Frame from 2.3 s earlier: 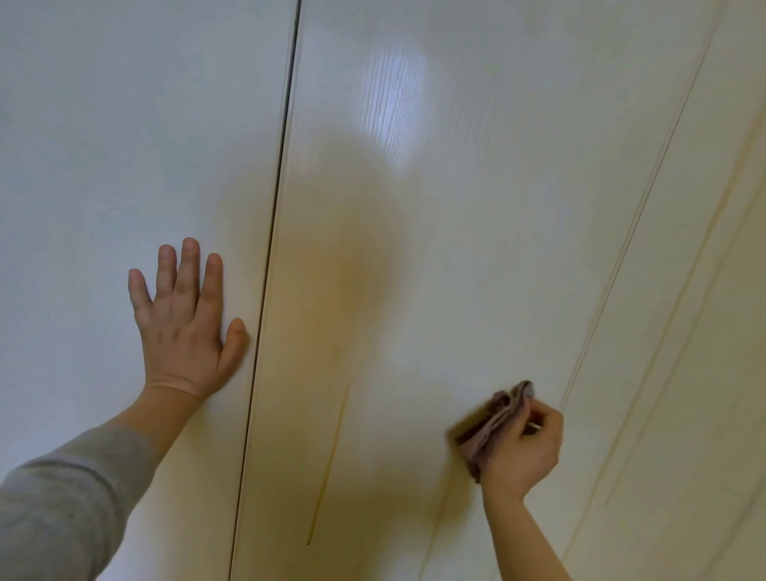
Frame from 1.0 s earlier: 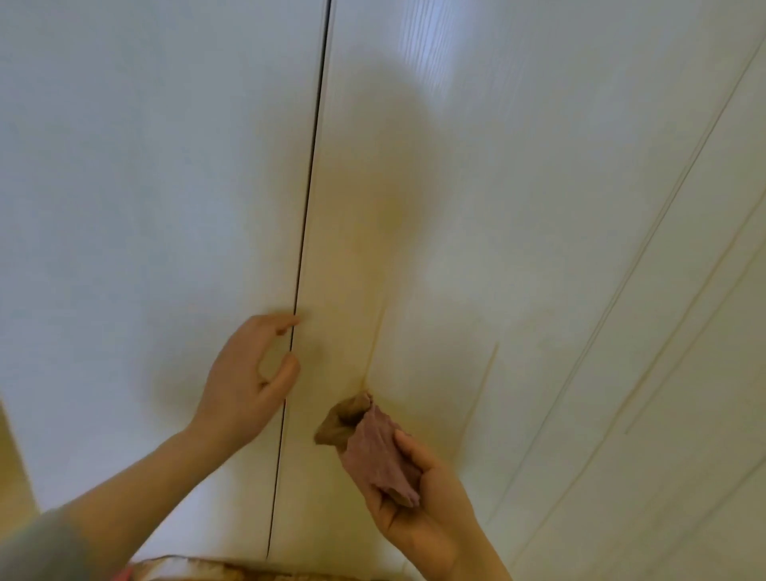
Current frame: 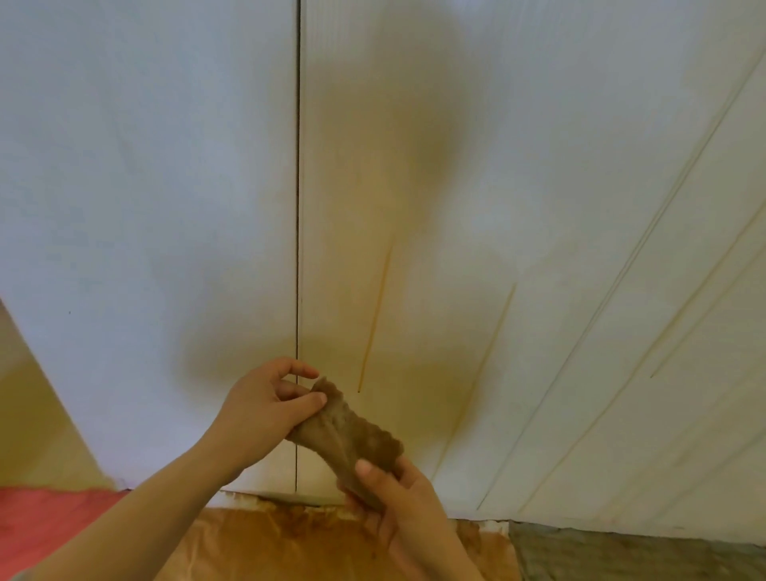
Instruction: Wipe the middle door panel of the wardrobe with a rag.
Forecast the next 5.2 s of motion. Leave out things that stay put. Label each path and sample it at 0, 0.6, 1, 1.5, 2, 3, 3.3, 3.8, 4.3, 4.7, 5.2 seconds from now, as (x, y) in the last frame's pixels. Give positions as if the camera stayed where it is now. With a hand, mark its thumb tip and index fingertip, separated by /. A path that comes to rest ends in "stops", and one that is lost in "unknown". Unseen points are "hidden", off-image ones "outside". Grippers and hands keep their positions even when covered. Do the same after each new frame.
pink and brown rag: (345, 440) (358, 399) (420, 352) (406, 223) (368, 277) (447, 212) (421, 210) (382, 329) (434, 282) (484, 234) (456, 340)
left hand: (323, 391)/(322, 375) (318, 371)/(324, 360) (271, 316)/(274, 298) (242, 207)/(228, 164) (254, 218)/(231, 159) (253, 221)/(227, 161) (253, 221)/(230, 160) (250, 218)/(227, 162) (314, 226)/(300, 170) stops
right hand: (343, 476)/(351, 453) (406, 373)/(377, 364) (433, 343)/(426, 321) (406, 216)/(402, 196) (391, 267)/(385, 254) (472, 201)/(461, 208) (417, 191)/(428, 204) (395, 308)/(394, 315) (439, 268)/(444, 270) (497, 213)/(505, 218) (468, 323)/(471, 324)

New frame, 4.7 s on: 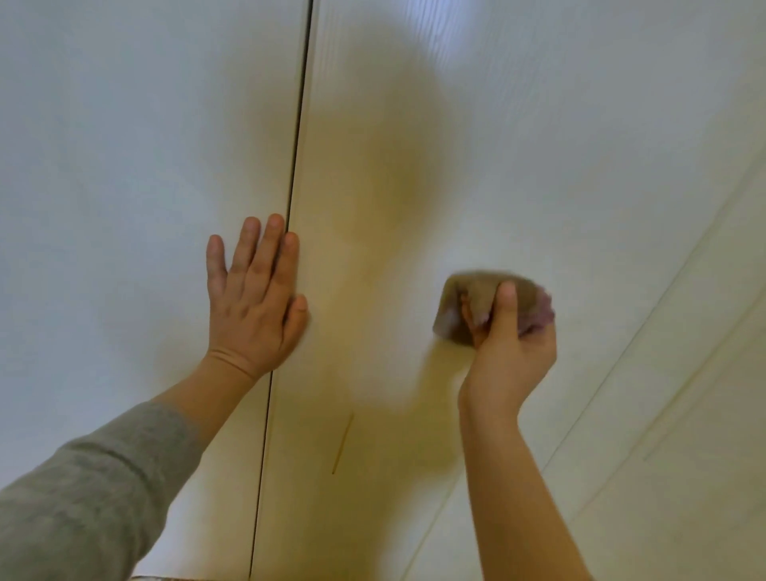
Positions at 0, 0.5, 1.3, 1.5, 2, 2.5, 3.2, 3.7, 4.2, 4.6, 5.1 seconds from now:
pink and brown rag: (490, 305) (452, 418) (510, 370) (541, 334) (578, 345) (529, 438) (545, 443) (447, 434) (340, 264) (299, 433) (278, 427)
left hand: (301, 286)/(288, 223) (301, 285)/(290, 225) (299, 286)/(287, 225) (301, 287)/(289, 226) (300, 285)/(286, 224) (302, 286)/(288, 224) (302, 282)/(287, 222) (248, 378)/(228, 319) (187, 376)/(182, 314) (184, 380)/(187, 320) (174, 409)/(180, 350)
right hand: (506, 286)/(511, 289) (466, 398)/(470, 400) (526, 354)/(531, 357) (555, 317)/(558, 319) (592, 328)/(596, 329) (542, 420)/(549, 419) (557, 430)/(564, 425) (453, 420)/(455, 409) (349, 249)/(355, 237) (297, 426)/(299, 419) (280, 419)/(277, 410)

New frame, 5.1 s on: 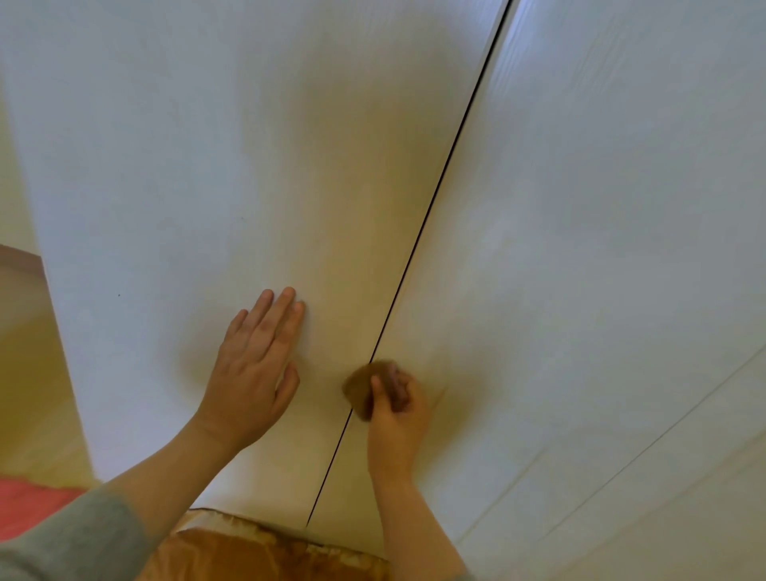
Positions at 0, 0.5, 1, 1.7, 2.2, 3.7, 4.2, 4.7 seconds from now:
pink and brown rag: (375, 388) (458, 331) (440, 414) (438, 454) (466, 447) (552, 448) (523, 497) (602, 442)
left hand: (288, 356)/(296, 302) (319, 381)/(314, 325) (349, 410)/(324, 360) (387, 447)/(329, 366) (380, 449)/(331, 363) (380, 449)/(332, 357) (380, 450)/(330, 363) (378, 450)/(333, 356)
right hand: (374, 381)/(378, 371) (471, 320)/(477, 313) (453, 398)/(454, 400) (449, 445)/(447, 440) (480, 445)/(485, 432) (571, 446)/(571, 444) (534, 492)/(537, 486) (614, 441)/(621, 438)

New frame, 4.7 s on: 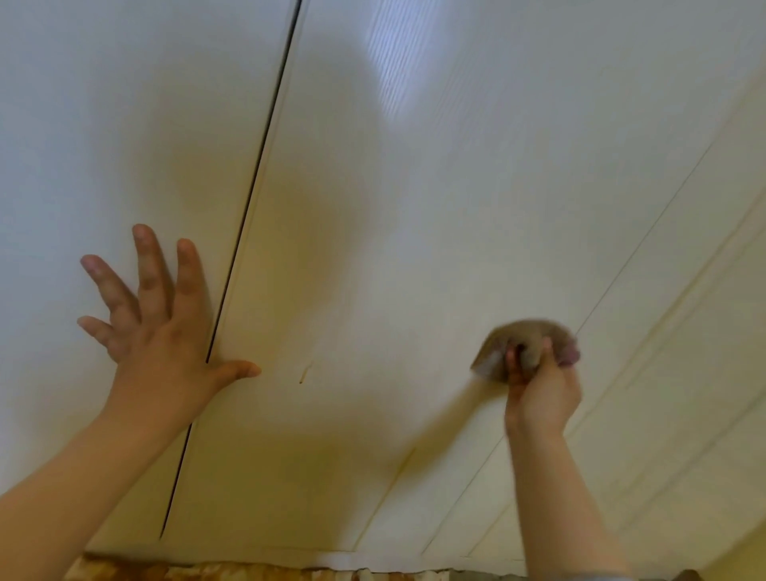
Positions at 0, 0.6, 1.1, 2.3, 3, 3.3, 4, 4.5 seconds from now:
pink and brown rag: (524, 347) (560, 332) (459, 406) (238, 409) (308, 394) (329, 360) (328, 458) (422, 395)
left hand: (261, 384)/(187, 240) (262, 381)/(183, 236) (266, 389)/(193, 254) (160, 438)/(163, 302) (221, 417)/(164, 302) (226, 405)/(167, 305) (260, 402)/(166, 299) (272, 401)/(166, 300)
right hand: (536, 345)/(543, 336) (574, 329)/(582, 320) (474, 404)/(476, 386) (253, 398)/(247, 392) (322, 387)/(314, 398) (343, 350)/(337, 350) (337, 450)/(336, 438) (439, 385)/(433, 388)

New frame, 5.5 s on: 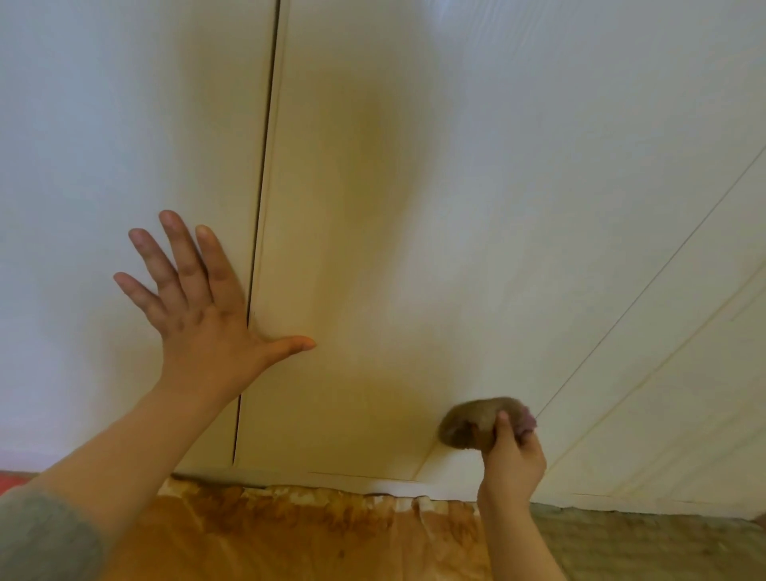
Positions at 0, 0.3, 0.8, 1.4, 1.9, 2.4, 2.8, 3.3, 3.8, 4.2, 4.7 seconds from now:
pink and brown rag: (485, 422) (563, 346) (498, 412) (273, 355) (245, 427) (311, 414) (382, 350) (385, 402) (412, 432) (420, 460) (470, 454)
left hand: (322, 332)/(204, 227) (322, 326)/(198, 231) (323, 338)/(206, 228) (198, 404)/(188, 275) (204, 400)/(188, 273) (222, 408)/(182, 272) (286, 378)/(181, 274) (296, 372)/(181, 277) (295, 369)/(177, 279) (299, 366)/(179, 279) (298, 363)/(179, 279)
right hand: (503, 415)/(500, 413) (580, 339)/(579, 331) (511, 407)/(509, 399) (282, 346)/(280, 332) (250, 419)/(244, 408) (322, 403)/(326, 387) (397, 343)/(393, 354) (402, 391)/(400, 386) (431, 418)/(425, 420) (435, 453)/(434, 446) (490, 447)/(485, 447)

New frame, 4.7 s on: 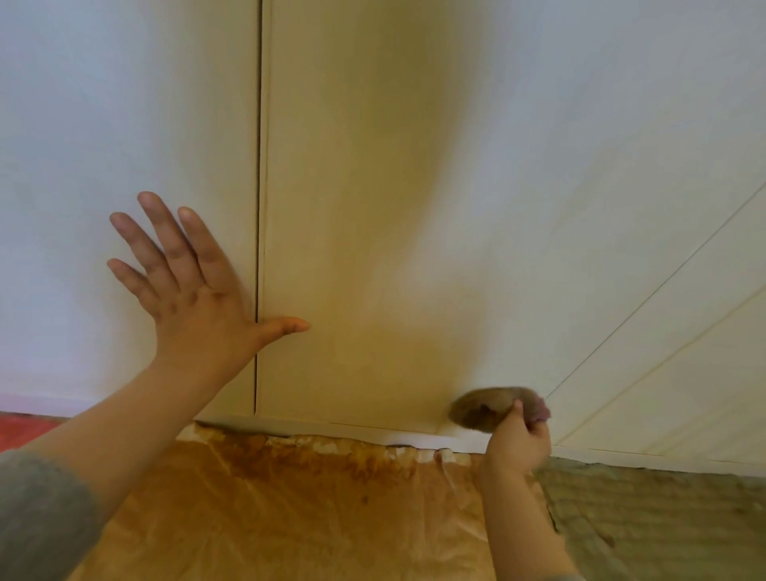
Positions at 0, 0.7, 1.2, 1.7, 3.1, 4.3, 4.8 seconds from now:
pink and brown rag: (498, 407) (488, 411) (292, 382) (267, 426) (362, 435) (436, 442) (502, 422)
left hand: (314, 307)/(181, 216) (315, 316)/(188, 214) (232, 350)/(195, 247) (228, 366)/(194, 244) (308, 348)/(187, 257) (307, 348)/(184, 258) (312, 338)/(187, 259)
right hand: (520, 401)/(514, 400) (496, 407)/(503, 396) (304, 374)/(300, 362) (271, 418)/(269, 412) (372, 428)/(374, 418) (444, 439)/(448, 428) (520, 421)/(524, 413)

